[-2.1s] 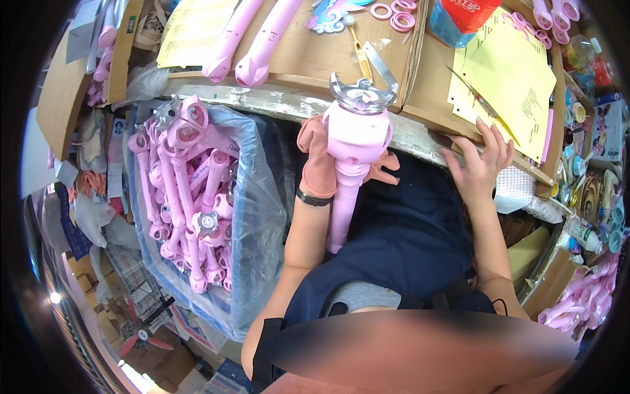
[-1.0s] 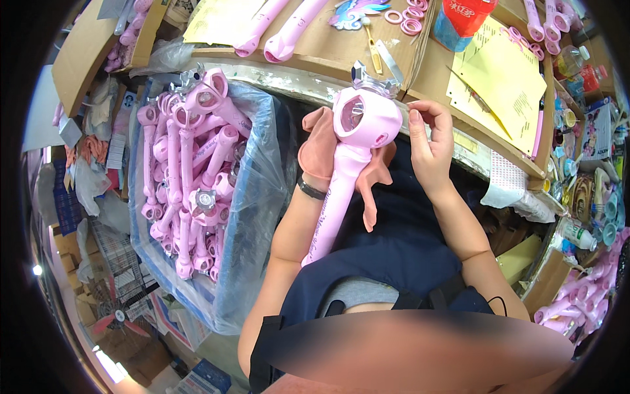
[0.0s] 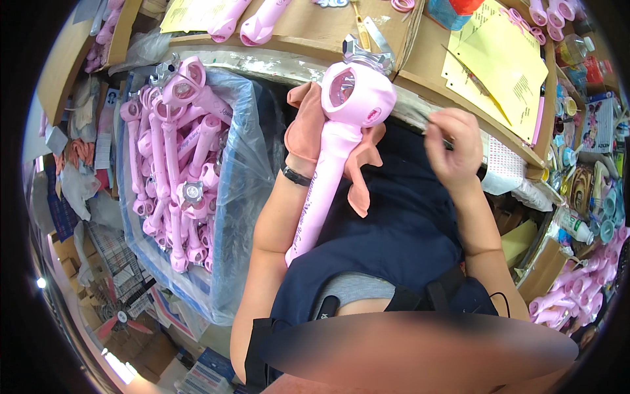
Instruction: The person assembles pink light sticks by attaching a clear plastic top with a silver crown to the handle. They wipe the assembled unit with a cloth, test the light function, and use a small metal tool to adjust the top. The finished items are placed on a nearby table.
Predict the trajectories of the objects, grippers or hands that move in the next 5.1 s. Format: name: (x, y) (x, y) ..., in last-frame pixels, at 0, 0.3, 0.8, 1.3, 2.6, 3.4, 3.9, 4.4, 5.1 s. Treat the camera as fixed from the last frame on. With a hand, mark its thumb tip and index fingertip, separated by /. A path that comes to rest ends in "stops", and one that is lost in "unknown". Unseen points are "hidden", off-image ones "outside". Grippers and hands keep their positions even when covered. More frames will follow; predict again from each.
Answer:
pink light stick with silver crown: (338, 148) (338, 145) (339, 146) (358, 159) (318, 100) (336, 116) (330, 130) (343, 123) (349, 109)
salmon-pink wiping cloth: (307, 128) (307, 126) (307, 127) (322, 144) (276, 128) (267, 121) (267, 137) (274, 128) (282, 132)
small metal blade tool: (423, 115) (400, 96) (440, 81) (432, 112) stops
left hand: (342, 108)/(340, 91) (332, 96)/(342, 89) (321, 100)/(325, 81) (377, 168)/(366, 127) (325, 83)/(285, 83) (303, 88)/(277, 67) (333, 104)/(276, 97) (314, 99)/(270, 99) (312, 96)/(288, 79)
right hand: (423, 128)/(429, 121) (392, 109)/(402, 104) (437, 96)/(445, 95) (406, 130)/(434, 91) (342, 189)/(345, 166) (377, 193)/(387, 171) (378, 204)/(379, 178) (374, 183)/(381, 159) (362, 125)/(357, 138)

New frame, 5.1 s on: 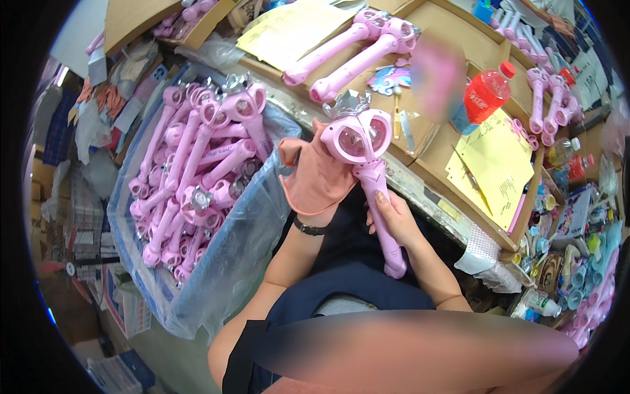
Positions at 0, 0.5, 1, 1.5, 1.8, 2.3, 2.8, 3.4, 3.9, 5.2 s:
pink light stick with silver crown: (371, 177) (375, 180) (383, 168) (365, 171) (371, 170) (356, 175) (351, 182) (360, 190) (352, 190) (328, 106)
salmon-pink wiping cloth: (315, 177) (336, 188) (339, 188) (322, 171) (339, 193) (317, 180) (323, 188) (336, 178) (331, 183) (268, 171)
left hand: (347, 159)/(335, 138) (386, 167)/(377, 147) (379, 186)/(381, 168) (374, 152)/(357, 146) (377, 188)/(385, 174) (357, 163)/(341, 146) (374, 177)/(369, 153) (375, 191)/(376, 177) (351, 157)/(343, 137) (282, 152)/(273, 138)
right hand: (377, 192)/(367, 204) (374, 192)/(364, 200) (381, 182)/(371, 180) (365, 191)/(357, 195) (372, 184)/(363, 175) (359, 195)/(353, 203) (364, 189)/(346, 210) (376, 163)/(398, 127) (394, 155)/(391, 136) (327, 173)/(334, 130)

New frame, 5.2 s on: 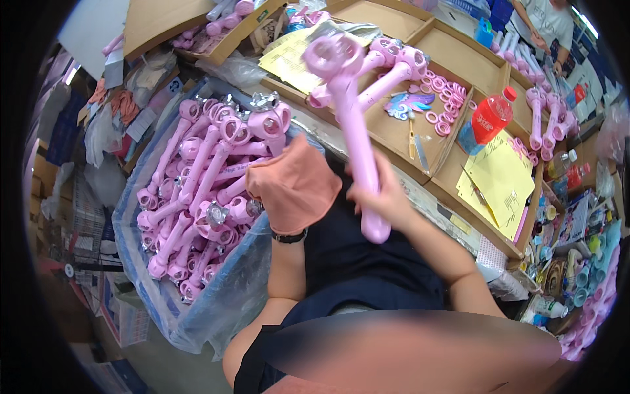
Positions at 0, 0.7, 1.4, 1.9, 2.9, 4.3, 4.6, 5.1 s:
pink light stick with silver crown: (354, 128) (315, 64) stops
pink light stick with silver crown: (275, 142) (274, 145) (294, 188) (261, 211) (291, 164) (397, 153) (389, 148) (388, 148)
salmon-pink wiping cloth: (295, 187) (281, 244) (261, 199) (252, 222) (320, 213) (356, 260) (360, 258) (357, 251)
left hand: (309, 170)/(301, 156) (296, 224)/(290, 216) (287, 170)/(283, 158) (258, 176)/(255, 175) (348, 199)/(344, 190) (378, 255)/(376, 243) (381, 251)/(379, 235) (378, 242)/(385, 239)
right hand: (352, 190)/(358, 151) (274, 117)/(303, 74) (281, 151)/(304, 71) (355, 263)/(340, 259) (350, 253)/(356, 235) (420, 123)/(387, 125) (398, 139)/(374, 141) (387, 154)/(366, 154)

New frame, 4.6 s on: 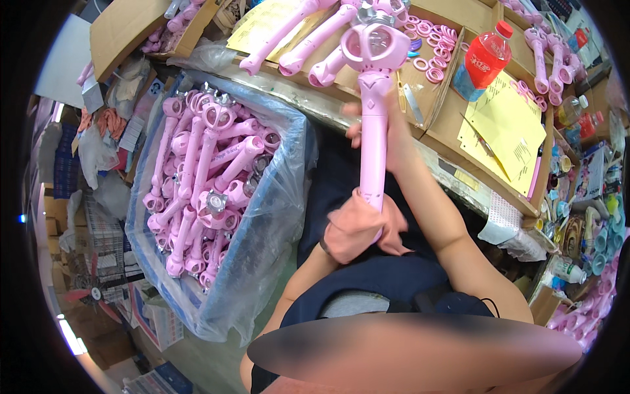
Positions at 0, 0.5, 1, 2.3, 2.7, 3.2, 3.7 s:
pink light stick with silver crown: (374, 103) (371, 104) (376, 108) (397, 136) stops
salmon-pink wiping cloth: (360, 227) (353, 221) (349, 210) (359, 215) (359, 217) (353, 216) (367, 225)
small metal blade tool: (447, 166) (447, 166) (447, 166) (405, 174) (437, 162) (443, 166) (443, 166)
left hand: (382, 217)/(378, 200) (374, 210)/(383, 204) (390, 216)/(377, 215) (401, 231)/(394, 211) (390, 230)/(397, 212) (384, 224)/(380, 207) (394, 206)/(394, 198)
right hand: (380, 93)/(354, 99) (367, 112)/(346, 115) (359, 114)/(359, 117) (409, 184)/(410, 176) (437, 170)/(440, 163) (385, 204)/(391, 168) (392, 160)/(377, 139)

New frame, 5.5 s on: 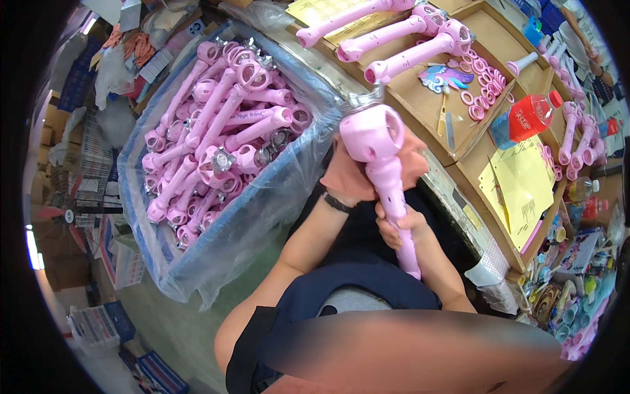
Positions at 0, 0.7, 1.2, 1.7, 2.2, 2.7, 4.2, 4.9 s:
pink light stick with silver crown: (386, 177) (378, 187) (385, 196) (376, 190) (378, 177) (376, 175) (390, 155) (363, 134)
salmon-pink wiping cloth: (350, 172) (332, 179) (319, 170) (323, 172) (333, 173) (334, 166) (336, 172) (334, 151)
left hand: (374, 135)/(405, 138) (363, 135)/(358, 116) (344, 121)/(376, 119) (364, 136)/(376, 128) (374, 147)/(348, 124) (351, 152)/(354, 143) (340, 157)/(368, 159) (360, 118)/(381, 117)
right hand: (401, 225)/(379, 214) (381, 224)/(392, 208) (383, 241)/(382, 228) (376, 233)/(376, 218) (381, 206)/(380, 207) (376, 205)/(378, 205) (387, 168)/(377, 177) (360, 201)/(363, 189)

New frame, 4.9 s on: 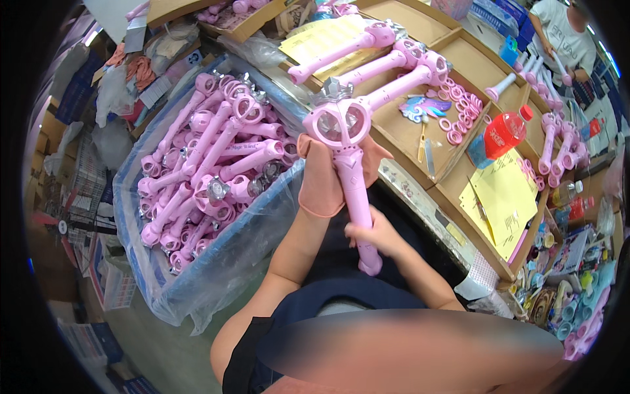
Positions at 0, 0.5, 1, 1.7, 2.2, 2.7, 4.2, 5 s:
pink light stick with silver crown: (348, 163) (337, 38) (338, 32) (332, 38) stops
pink light stick with silver crown: (229, 132) (229, 132) (229, 132) (229, 132) (229, 132) (229, 132) (182, 76) (285, 173)
salmon-pink wiping cloth: (323, 177) (326, 225) (314, 234) (349, 214) (371, 190) (370, 180) (258, 201) (276, 158)
red-labelled bottle of blue liquid: (500, 136) (500, 136) (500, 136) (500, 136) (461, 136) (452, 136) (498, 145) (498, 145)
left hand: (345, 148)/(364, 146) (352, 212)/(340, 219) (337, 226)/(327, 230) (367, 215)/(362, 210) (395, 192)/(390, 173) (423, 187)/(416, 162) (287, 186)/(282, 179) (260, 150)/(273, 136)
right hand: (347, 225)/(350, 215) (323, 46)/(328, 49) (312, 42)/(330, 46) (466, 159)/(506, 129) (458, 148)/(454, 125) (455, 149)/(438, 131) (223, 101)/(215, 81) (374, 230)/(344, 245)

